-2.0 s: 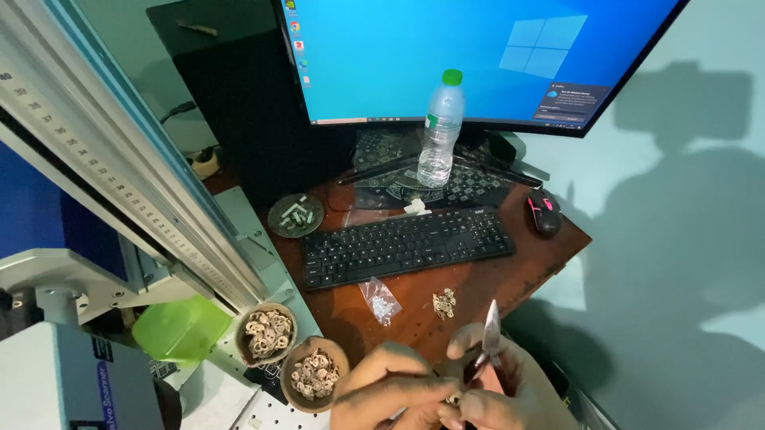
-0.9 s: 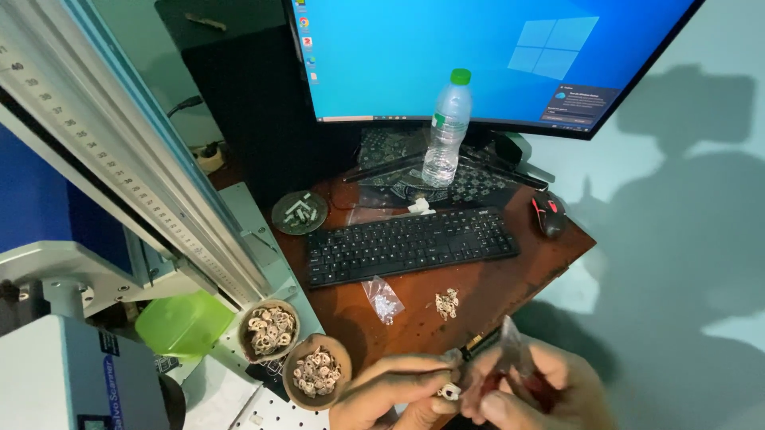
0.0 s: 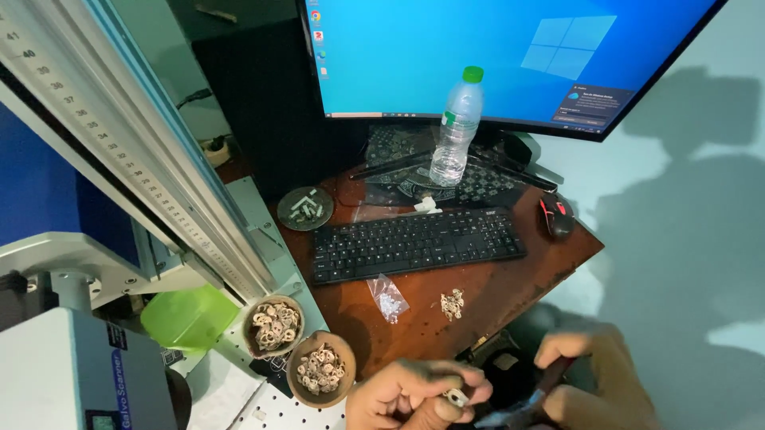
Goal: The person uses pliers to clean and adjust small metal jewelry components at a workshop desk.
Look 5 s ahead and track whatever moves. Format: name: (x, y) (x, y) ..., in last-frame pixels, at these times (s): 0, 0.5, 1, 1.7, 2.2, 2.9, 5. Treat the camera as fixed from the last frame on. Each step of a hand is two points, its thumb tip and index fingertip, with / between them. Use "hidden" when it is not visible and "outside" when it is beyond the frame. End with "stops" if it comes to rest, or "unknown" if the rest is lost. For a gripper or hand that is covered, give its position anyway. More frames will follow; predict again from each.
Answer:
red-handled pliers: (535, 404) (531, 398) (528, 407) (524, 413) (524, 415) (530, 421) (533, 422)
small squarish gold pendant: (457, 398) (462, 415) (461, 420) (456, 422) (453, 422) hidden hidden
left hand: (457, 398)/(453, 391) outside/(454, 400) outside/(469, 401) outside/(476, 411) (451, 400)/(484, 401) (450, 428)/(484, 415) unknown
right hand: (557, 405)/(546, 371) (522, 398)/(556, 412) (518, 404)/(552, 413) (515, 402)/(551, 418) (516, 409)/(553, 416) (521, 420)/outside (536, 404)/(530, 399)

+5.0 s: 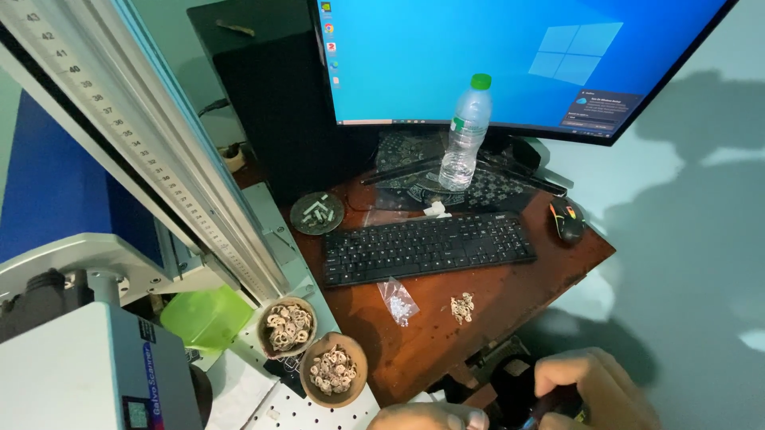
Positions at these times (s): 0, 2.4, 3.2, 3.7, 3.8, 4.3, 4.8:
red-handled pliers: (538, 418) (540, 407) (514, 393) (507, 387) (526, 406) (510, 403) (575, 381)
small squarish gold pendant: hidden hidden (471, 370) (473, 354) (477, 361) (474, 362) (488, 369)
right hand: (541, 400)/(535, 395) (549, 384)/(550, 378) (511, 400)/(495, 402) (503, 388)/(493, 389) (514, 380)/(504, 397) (509, 396)/(496, 397) (524, 384)/(507, 377)

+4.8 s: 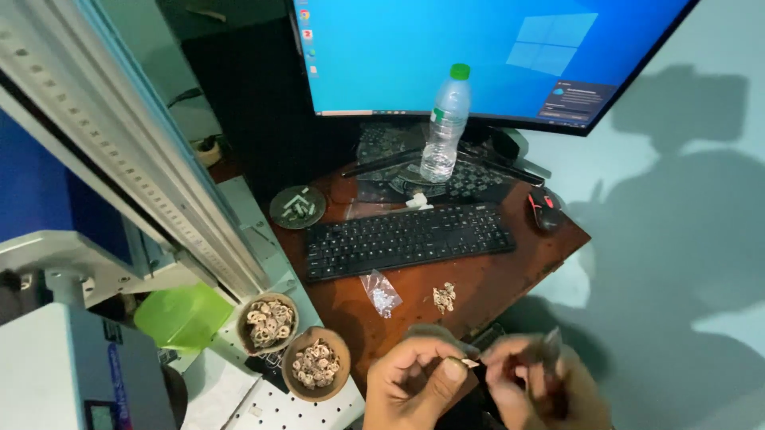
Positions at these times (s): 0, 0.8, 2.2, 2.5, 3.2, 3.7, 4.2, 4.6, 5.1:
red-handled pliers: (553, 370) (529, 344) (501, 353) (490, 332) (460, 291) (380, 334) hidden hidden hidden
small squarish gold pendant: (469, 362) (464, 353) (451, 359) (443, 355) hidden hidden hidden hidden hidden
left hand: (462, 358)/(462, 358) (461, 352)/(468, 366) (444, 348)/(449, 366) (434, 357)/(438, 363) (350, 316)/(359, 321) (318, 335)/(332, 326) (318, 341)/(329, 331) (324, 340)/(335, 331) (332, 344)/(342, 334)
right hand: (504, 376)/(488, 369) (490, 349)/(487, 352) (480, 363)/(478, 374) (454, 351)/(500, 363) (454, 303)/(465, 306) (369, 352)/(368, 346) (322, 357)/(325, 369) (320, 362)/(320, 366) (313, 366)/(316, 367)

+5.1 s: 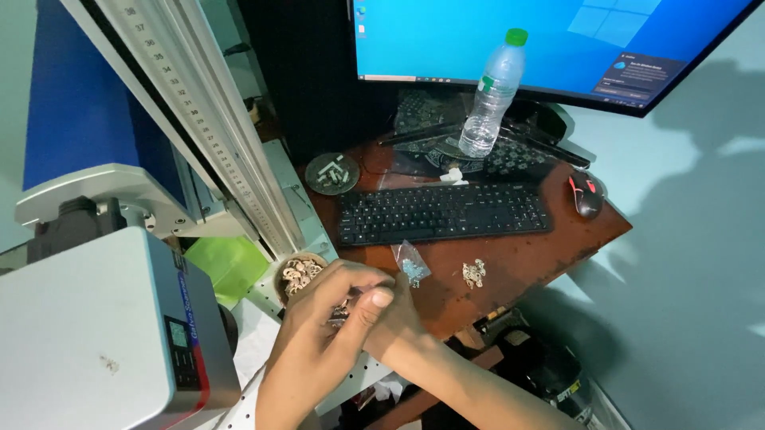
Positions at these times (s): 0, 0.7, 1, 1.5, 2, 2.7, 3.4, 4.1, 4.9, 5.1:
red-handled pliers: hidden (363, 313) (363, 312) (373, 305) (431, 297) (467, 280) (427, 299) (455, 275) (442, 280) (457, 277)
small rounded gold pendant: hidden hidden hidden hidden (409, 312) (433, 285) (379, 251) (374, 255) (386, 257) (392, 256)
left hand: (381, 291)/(387, 286) (369, 290)/(375, 282) (370, 288)/(376, 281) (369, 288)/(375, 281) (397, 314)/(415, 289) (424, 301)/(430, 301) (373, 260)/(376, 261) (369, 263)/(370, 267) (382, 263)/(382, 268) (390, 263)/(390, 268)
right hand: (345, 320)/(347, 322) (363, 320)/(367, 317) (359, 318)/(365, 319) (366, 312)/(366, 313) (414, 304)/(415, 321) (446, 281)/(435, 283) (434, 307)/(417, 284) (447, 284)/(447, 288) (431, 281)/(434, 285) (432, 285)/(428, 283)

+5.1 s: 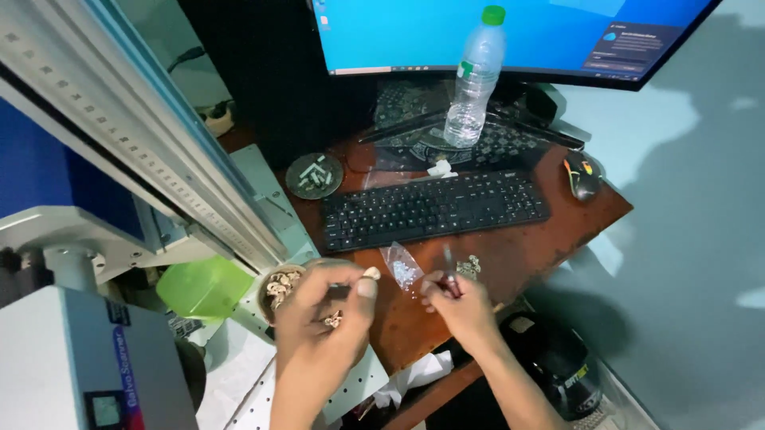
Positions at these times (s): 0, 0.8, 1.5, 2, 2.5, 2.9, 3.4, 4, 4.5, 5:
red-handled pliers: (452, 278) (534, 343) (543, 365) (565, 403) (557, 384) (545, 322) (535, 330) (575, 362) (579, 380) (583, 387)
small rounded gold pendant: (372, 274) (459, 310) (471, 318) (486, 353) (482, 355) (489, 341) (488, 362) (487, 357) (502, 376) (505, 386)
left hand: (369, 283)/(371, 287) (456, 313)/(456, 322) (464, 321)/(469, 325) (477, 348)/(490, 352) (461, 347)/(482, 356) (477, 346)/(478, 337) (476, 362)/(490, 348) (486, 357)/(480, 350) (502, 378)/(493, 362) (506, 384)/(500, 367)
right hand: (426, 289)/(422, 287) (479, 323)/(512, 275) (482, 335)/(572, 278) (491, 368)/(563, 310) (494, 355)/(552, 303) (493, 345)/(491, 279) (492, 357)/(480, 293) (588, 332)/(557, 351) (557, 390)/(602, 408) (571, 388)/(602, 400)

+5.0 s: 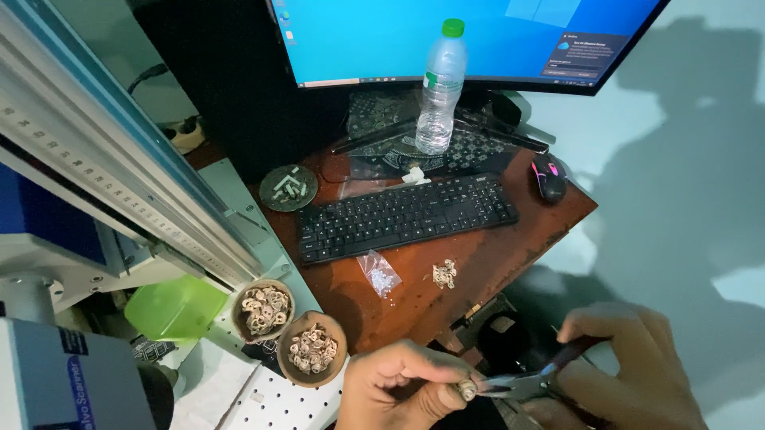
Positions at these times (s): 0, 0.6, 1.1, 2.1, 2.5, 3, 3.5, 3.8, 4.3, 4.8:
red-handled pliers: (544, 383) (560, 386) (549, 389) (550, 381) (553, 379) (530, 373) (528, 370) stops
small rounded gold pendant: (467, 389) (467, 383) (472, 385) (477, 374) (484, 371) (452, 368) stops
left hand: (468, 387)/(463, 370) (459, 378)/(462, 368) (468, 378)/(469, 363) (475, 371)/(476, 360) (480, 371)/(481, 360) (446, 370)/(438, 363) (455, 368)/(445, 360) (454, 365)/(447, 360) (453, 369)/(444, 362) (449, 369)/(445, 361)
right hand: (532, 386)/(563, 395) (552, 386)/(568, 404) (544, 405)/(576, 412) (550, 410)/(587, 401) (550, 405)/(592, 390) (537, 383)/(553, 371) (533, 372)/(563, 380) (529, 374)/(557, 376) (527, 379)/(559, 382) (525, 369)/(564, 371)

